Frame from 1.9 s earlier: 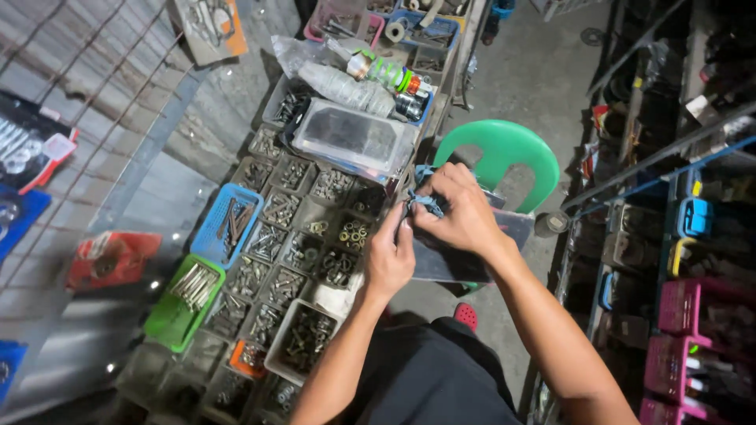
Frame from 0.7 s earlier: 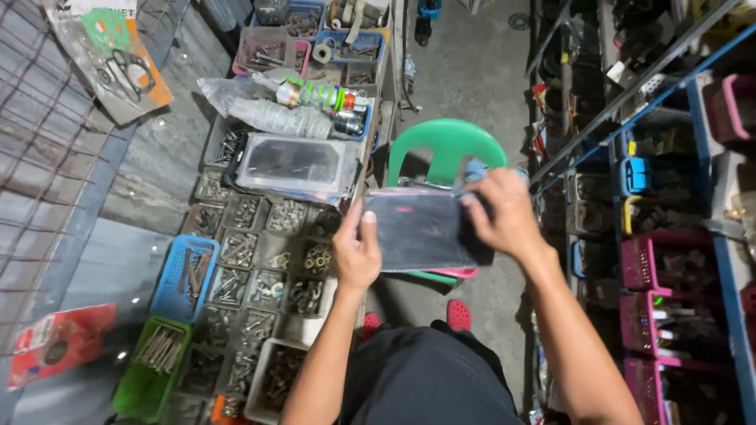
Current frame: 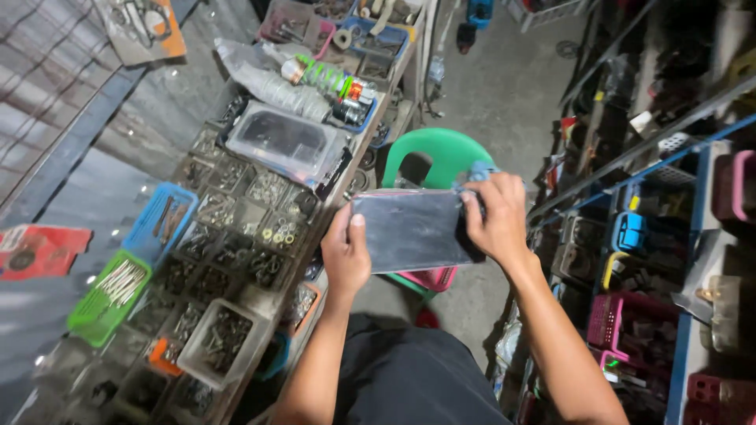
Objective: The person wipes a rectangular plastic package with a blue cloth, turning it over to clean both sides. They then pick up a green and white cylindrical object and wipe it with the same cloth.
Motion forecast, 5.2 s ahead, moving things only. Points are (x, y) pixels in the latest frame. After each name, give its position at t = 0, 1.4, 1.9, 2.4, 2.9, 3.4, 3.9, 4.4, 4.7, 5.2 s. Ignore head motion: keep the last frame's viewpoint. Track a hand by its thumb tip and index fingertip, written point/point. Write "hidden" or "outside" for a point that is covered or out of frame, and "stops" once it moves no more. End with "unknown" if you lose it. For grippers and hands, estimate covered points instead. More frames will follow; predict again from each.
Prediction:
pink-framed plate in plastic package: (416, 230) (332, 191) (357, 179) (402, 181) (402, 188) (362, 193) (331, 189) (323, 191) (342, 195) (397, 207)
blue cloth: (475, 178) (327, 188) (335, 211) (407, 227) (437, 238) (402, 231) (335, 247) (352, 238) (410, 225) (466, 233)
left hand: (364, 217)/(361, 199) (258, 188)/(269, 183) (281, 184)/(285, 178) (338, 198)/(339, 193) (338, 221)/(336, 220) (297, 213)/(296, 208) (263, 196)/(265, 190) (258, 197)/(261, 190) (279, 205)/(283, 198) (334, 222)/(329, 213)
right hand: (463, 194)/(462, 188) (300, 205)/(302, 193) (298, 233)/(298, 220) (399, 245)/(392, 224) (451, 228)/(444, 224) (394, 215)/(396, 217) (338, 232)/(352, 221) (346, 221)/(359, 212) (409, 205)/(415, 204) (464, 197)/(465, 204)

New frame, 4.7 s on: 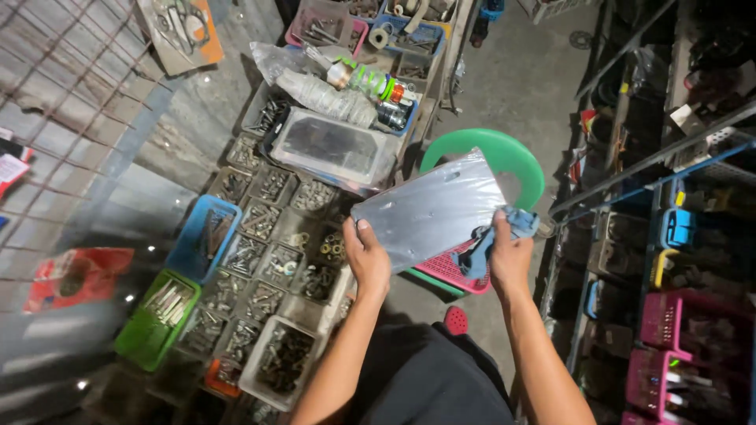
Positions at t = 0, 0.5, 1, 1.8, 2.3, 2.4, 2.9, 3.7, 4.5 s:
pink-framed plate in plastic package: (430, 210) (487, 221) (489, 208) (434, 197) (447, 190) (463, 188) (487, 208) (441, 216) (407, 207)
blue cloth: (496, 238) (554, 246) (551, 244) (449, 245) (411, 253) (432, 256) (582, 221) (493, 208) (407, 237)
left hand: (365, 221)/(364, 213) (424, 239)/(414, 229) (425, 232)/(414, 224) (360, 209)/(355, 202) (369, 208)/(359, 202) (380, 206)/(370, 200) (421, 230)/(408, 219) (377, 230)/(374, 218) (342, 227)/(341, 215)
right hand: (497, 218)/(499, 217) (557, 209)/(548, 215) (591, 217)/(555, 210) (455, 237)/(447, 239) (402, 258)/(410, 267) (426, 255)/(431, 263) (583, 206)/(579, 217) (477, 229)/(476, 204) (395, 255)/(399, 244)

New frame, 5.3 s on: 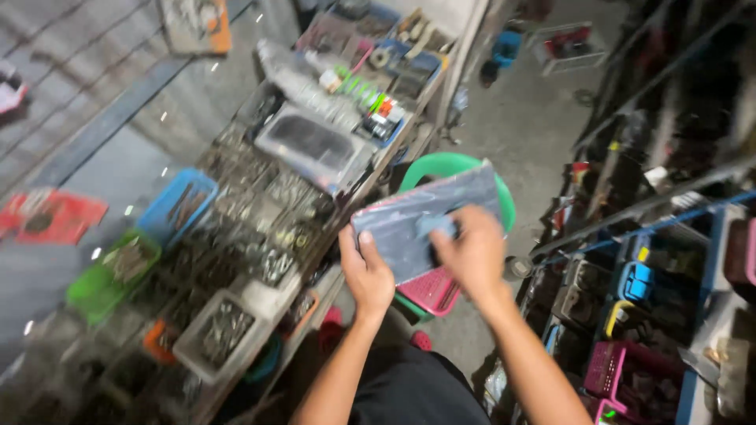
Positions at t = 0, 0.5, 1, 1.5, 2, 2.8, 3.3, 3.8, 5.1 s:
pink-framed plate in plastic package: (423, 218) (387, 217) (343, 205) (384, 211) (400, 219) (356, 208) (371, 214) (395, 208) (360, 192)
blue cloth: (435, 227) (430, 214) (378, 214) (359, 232) (368, 249) (402, 191) (400, 176) (419, 226) (317, 215)
left hand: (366, 238)/(364, 223) (328, 233)/(330, 222) (279, 209)/(284, 201) (317, 213)/(320, 201) (335, 245)/(334, 235) (303, 209)/(300, 202) (314, 203)/(317, 199) (340, 208)/(341, 199) (295, 192)/(300, 185)
right hand: (436, 235)/(449, 226) (425, 219)/(442, 214) (376, 215)/(390, 215) (360, 238)/(373, 235) (364, 269)/(370, 248) (400, 221)/(387, 198) (399, 193)/(379, 157) (427, 257)/(413, 218) (324, 226)/(320, 212)

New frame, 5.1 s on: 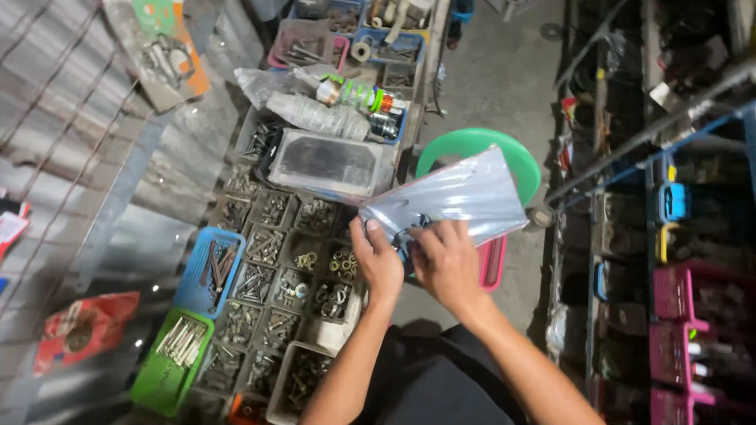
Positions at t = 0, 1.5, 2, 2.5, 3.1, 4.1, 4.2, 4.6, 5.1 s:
pink-framed plate in plastic package: (443, 204) (538, 256) (516, 246) (503, 232) (491, 214) (505, 240) (493, 245) (418, 237) (420, 223)
blue cloth: (409, 241) (556, 213) (551, 206) (493, 248) (517, 230) (587, 236) (575, 243) (492, 257) (459, 242)
left hand: (375, 223)/(374, 214) (483, 263)/(483, 245) (485, 237)/(488, 218) (441, 225)/(447, 218) (421, 215)/(417, 206) (438, 226)/(428, 212) (408, 223)/(415, 206) (386, 225)/(362, 201) (407, 240)/(402, 220)
right hand: (418, 250)/(413, 237) (551, 206)/(553, 200) (545, 206)/(547, 202) (488, 257)/(492, 224) (515, 249)/(513, 212) (570, 259)/(570, 245) (557, 264)/(555, 254) (491, 279)/(474, 255) (433, 251)/(474, 206)

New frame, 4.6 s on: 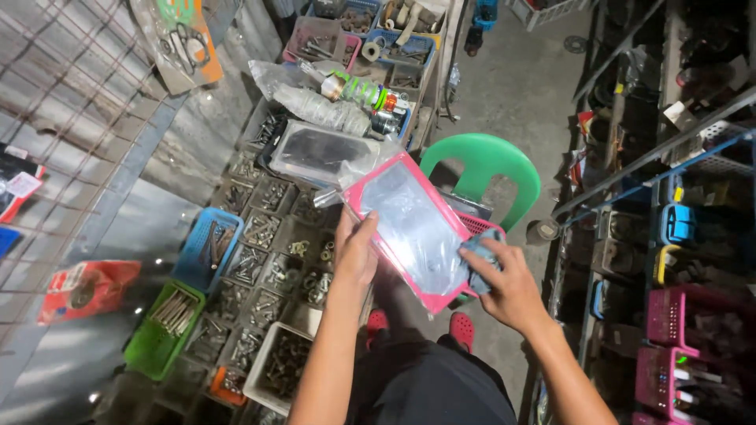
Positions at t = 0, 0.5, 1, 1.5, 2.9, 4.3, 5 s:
pink-framed plate in plastic package: (410, 230) (412, 216) (437, 213) (458, 231) (414, 226) (485, 239) (410, 216)
blue cloth: (481, 256) (448, 238) (450, 236) (466, 216) (429, 200) (522, 224) (411, 192)
left hand: (380, 215)/(360, 191) (398, 231)/(395, 212) (416, 227)/(415, 212) (446, 241)/(444, 233) (358, 222)/(372, 213) (435, 245)/(437, 232) (348, 213)/(362, 210)
right hand: (478, 278)/(462, 252) (423, 245)/(466, 204) (441, 267)/(440, 221) (467, 231)/(469, 191) (424, 234)/(424, 195) (510, 208)/(510, 191) (401, 246)/(400, 207)

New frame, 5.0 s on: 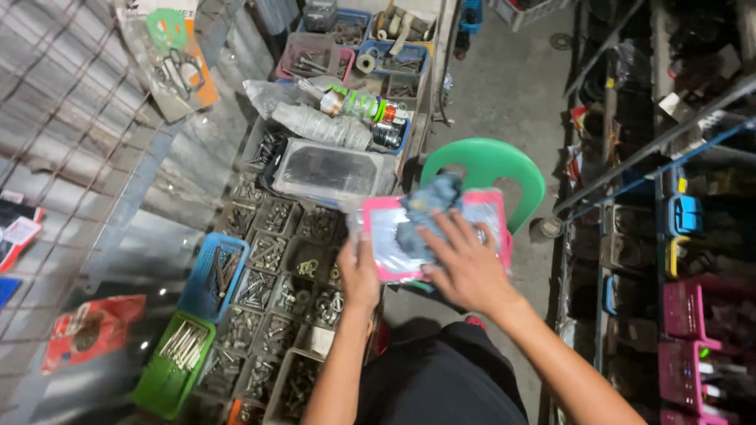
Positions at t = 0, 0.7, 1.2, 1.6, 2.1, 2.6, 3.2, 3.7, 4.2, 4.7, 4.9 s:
pink-framed plate in plastic package: (430, 236) (427, 230) (507, 218) (513, 213) (468, 212) (426, 221) (446, 214) (489, 214) (495, 211) (402, 212) (401, 223)
blue cloth: (430, 213) (469, 216) (502, 224) (522, 223) (497, 206) (434, 228) (454, 224) (493, 230) (512, 223) (524, 202) (494, 233)
left hand: (366, 238)/(380, 233) (373, 236)/(383, 234) (444, 236)/(443, 238) (458, 237)/(453, 239) (406, 246)/(407, 243) (361, 241)/(359, 238) (383, 238)/(384, 230) (434, 248)/(431, 239) (449, 237)/(440, 228) (337, 239)/(330, 235) (337, 230)/(332, 222)
right hand: (424, 268)/(420, 228) (457, 261)/(458, 232) (518, 252)/(491, 236) (534, 252)/(512, 245) (502, 240)/(493, 238) (431, 257)/(426, 255) (442, 262)/(441, 253) (494, 281)/(486, 265) (514, 279)/(500, 255) (531, 209)/(535, 202) (490, 241)/(488, 224)

